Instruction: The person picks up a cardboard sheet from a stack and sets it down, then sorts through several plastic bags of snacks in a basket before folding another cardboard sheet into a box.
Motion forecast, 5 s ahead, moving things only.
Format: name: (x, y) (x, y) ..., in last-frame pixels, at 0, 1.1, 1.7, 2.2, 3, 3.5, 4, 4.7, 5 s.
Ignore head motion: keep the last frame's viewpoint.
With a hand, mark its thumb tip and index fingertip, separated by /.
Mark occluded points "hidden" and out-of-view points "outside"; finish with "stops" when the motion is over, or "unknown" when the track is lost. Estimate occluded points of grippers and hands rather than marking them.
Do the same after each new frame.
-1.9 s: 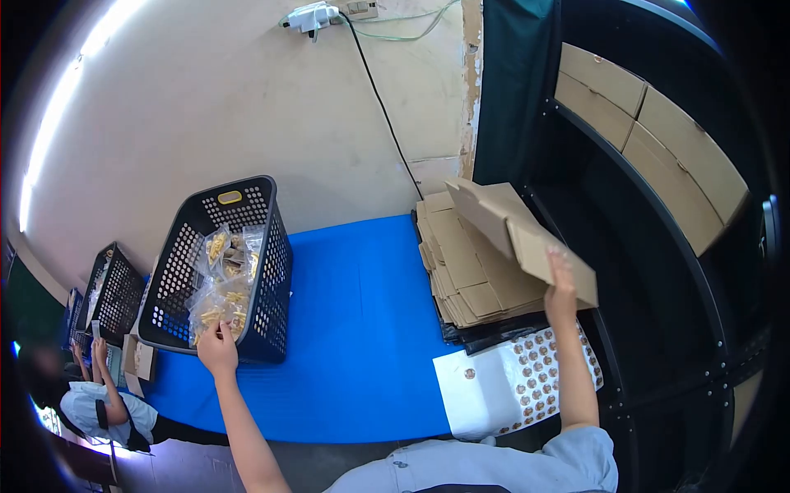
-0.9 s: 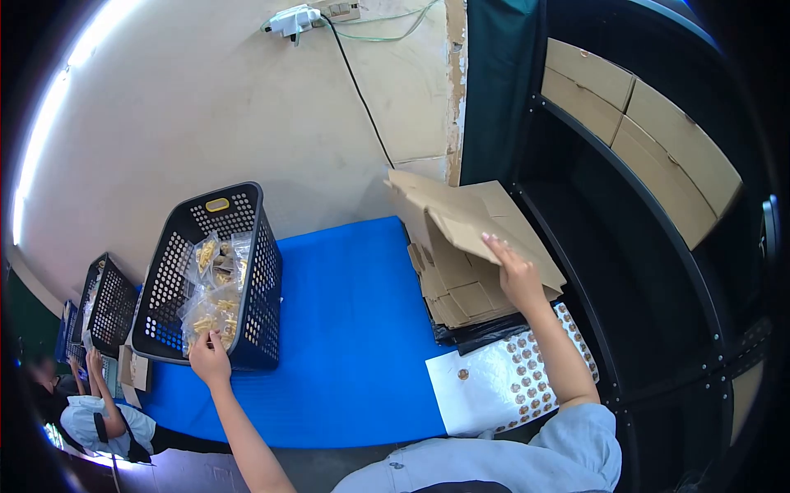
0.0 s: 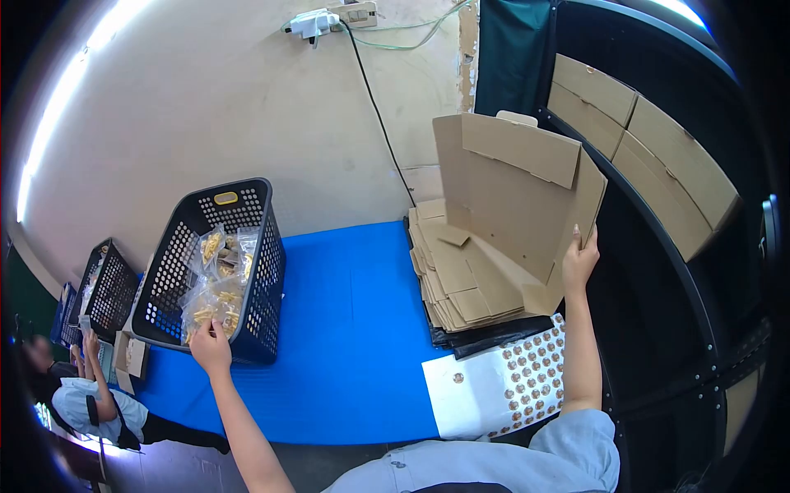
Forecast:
flat brown cardboard sheet: (516, 203) (486, 252) (479, 246) stops
black perforated basket with yellow handles: (212, 274) (220, 268) (188, 285) (181, 299) (192, 298) (191, 295) stops
clear bag of colorful candies: hidden hidden hidden hidden hidden (181, 200) (195, 212) hidden hidden
left hand: (213, 320)/(219, 325) (215, 321)/(220, 326) (252, 328)/(250, 345) (257, 393)/(251, 361) (268, 392)/(265, 360) (267, 391)/(264, 359) unknown
right hand: (578, 228)/(587, 216) (494, 315)/(483, 293) (431, 298)/(428, 295) (206, 284)/(198, 278) (217, 276)/(218, 272) (196, 187)/(198, 193) (199, 214)/(193, 204) (212, 252)/(214, 250) (215, 211)/(217, 207)

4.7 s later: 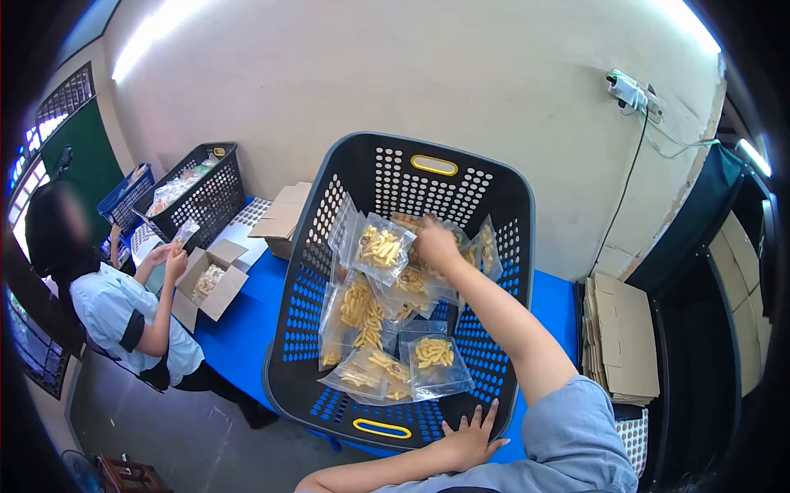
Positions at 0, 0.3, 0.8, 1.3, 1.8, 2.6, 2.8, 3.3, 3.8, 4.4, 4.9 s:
clear bag of colorful candies: hidden hidden hidden hidden hidden hidden (410, 351) (433, 201) (468, 172) (423, 353) (423, 353)
clear bag of colorful candies: (447, 237) (457, 224) (467, 246) hidden hidden hidden hidden hidden hidden hidden hidden
clear bag of yellow snack sticks: (433, 357) (433, 357) (433, 357) (433, 357) (433, 357) (427, 339) (430, 343) (437, 355) (437, 355) hidden hidden
right hand: (422, 243)/(422, 240) (457, 201)/(457, 196) (403, 273)/(405, 262) (441, 195)/(441, 199) (428, 267)/(421, 254) (437, 378)/(423, 357) (418, 372)/(415, 363) (470, 263)/(475, 235) (461, 252)/(477, 233) (369, 291)/(352, 281) (378, 244)/(375, 242)

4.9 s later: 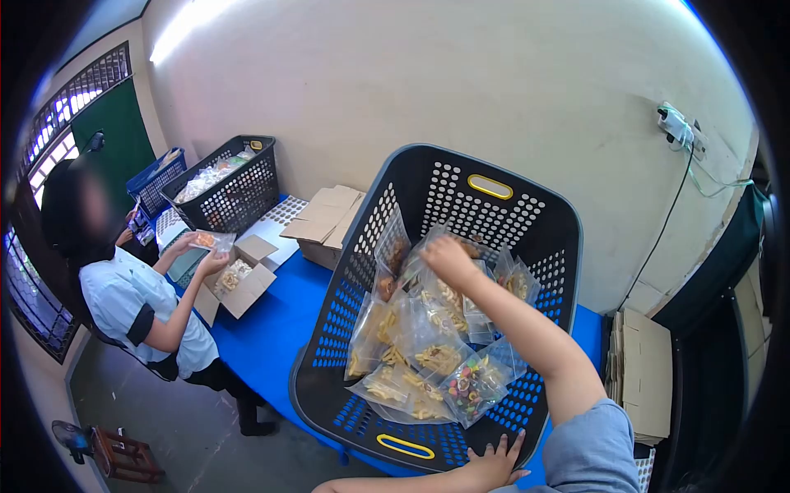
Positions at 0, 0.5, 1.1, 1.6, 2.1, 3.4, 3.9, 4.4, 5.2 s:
clear bag of brown nuts: (426, 253) (481, 230) (477, 388) (508, 287) (711, 308) (483, 387) (571, 241) (552, 310) (456, 382)
right hand: (432, 260)/(429, 258) (523, 208)/(527, 207) (489, 362)/(492, 349) (535, 286)/(535, 299) (743, 345)/(728, 328) (506, 407)/(525, 412) (639, 277)/(602, 284) (617, 280)/(572, 298) (487, 357)/(484, 357)

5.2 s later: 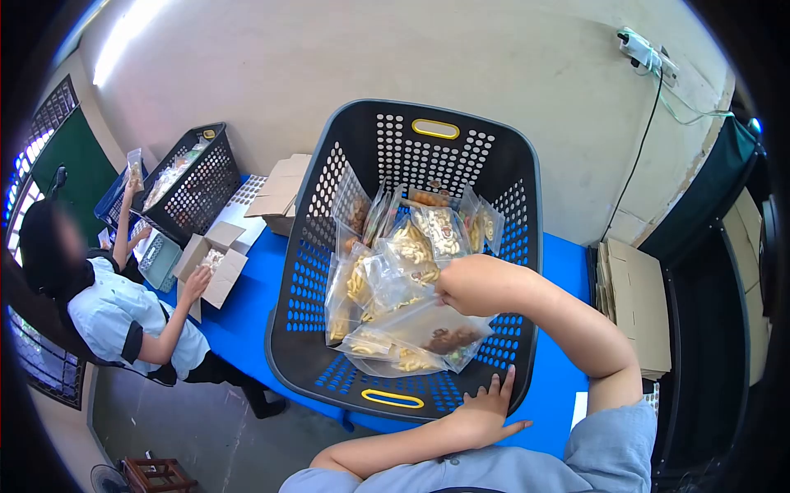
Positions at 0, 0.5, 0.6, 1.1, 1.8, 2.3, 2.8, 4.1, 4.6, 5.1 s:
clear bag of brown nuts: (432, 333) (462, 349) (455, 350) stops
bunch of clear candy bags: (383, 216) (383, 216) (383, 216) (383, 216) (408, 152) (458, 215) stops
left hand: (529, 423)/(507, 370) (526, 422)/(507, 368) (526, 422)/(507, 368) (517, 427)/(510, 370) (516, 427)/(508, 370) (517, 428)/(507, 373) (506, 430)/(502, 379) (508, 432)/(503, 374) (505, 437)/(492, 381) (517, 432)/(510, 381)
right hand: (455, 303)/(452, 303) (513, 318)/(505, 320) (499, 302)/(483, 298) (379, 213)/(365, 203) (456, 126)/(455, 124) (470, 174)/(452, 145) (359, 237)/(345, 229) (422, 257)/(414, 251) (411, 247)/(413, 213) (421, 257)/(389, 228)

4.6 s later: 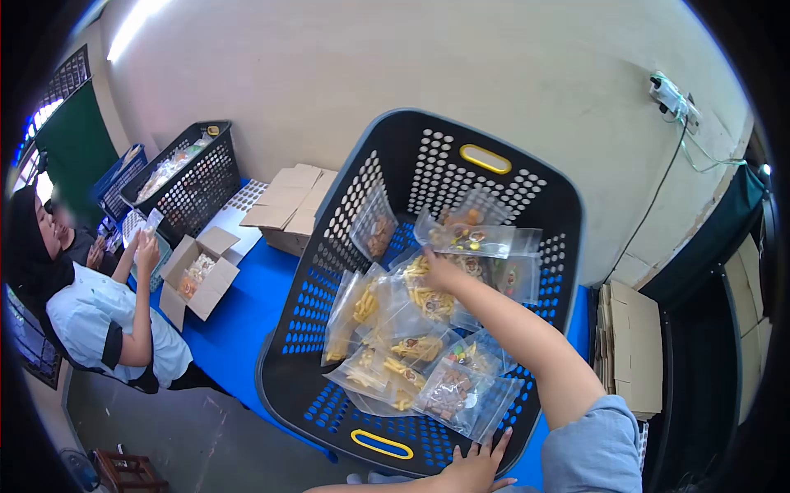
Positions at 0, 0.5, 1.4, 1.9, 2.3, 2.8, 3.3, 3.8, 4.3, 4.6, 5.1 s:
clear bag of colorful candies: (472, 355) (472, 355) (472, 355) (472, 355) (472, 355) (472, 355) (466, 357) (459, 360) (426, 375) (433, 390) (439, 384)
clear bag of brown nuts: (462, 397) (462, 397) (462, 397) (462, 397) (462, 397) (462, 397) (449, 386) (430, 368) (397, 336) (391, 347) (391, 347)
clear bag of yellow snack sticks: (426, 286) (419, 288) (420, 315) (447, 219) (429, 279) (442, 383) (437, 374) (436, 329) (473, 372) stops
left hand: (514, 484)/(503, 429) (529, 480)/(522, 429) (515, 478)/(514, 427) (523, 471)/(525, 424) stops
right hand: (421, 279)/(426, 243) (432, 292)/(399, 256) (437, 299)/(424, 279) (473, 234)/(475, 211) (431, 286)/(445, 274) (443, 324)/(449, 322) (470, 392)/(454, 347) (453, 327)/(450, 297) (436, 339)/(425, 319) (437, 391)/(421, 366) (386, 270)/(379, 258)

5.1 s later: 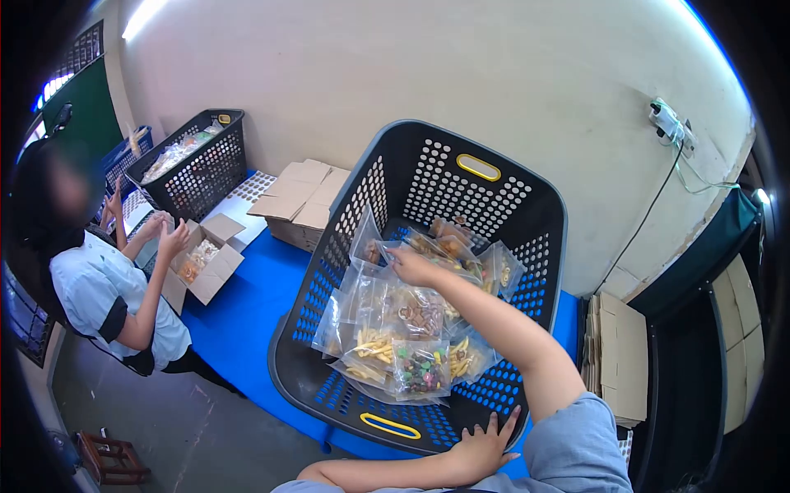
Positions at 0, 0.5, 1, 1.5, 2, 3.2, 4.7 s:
clear bag of brown nuts: (369, 244) (371, 244) (428, 220) (450, 397) stops
clear bag of yellow snack sticks: (464, 357) (464, 357) (464, 357) (464, 357) (481, 327) (428, 233) (428, 233)
clear bag of yellow snacks: hidden hidden hidden hidden hidden (485, 300) (490, 275)
right hand: (391, 265)/(384, 254) (350, 281)/(373, 242) (434, 217)/(428, 221) (457, 352)/(444, 301) (501, 287)/(479, 276) (487, 286)/(509, 288) (424, 316)/(422, 313)

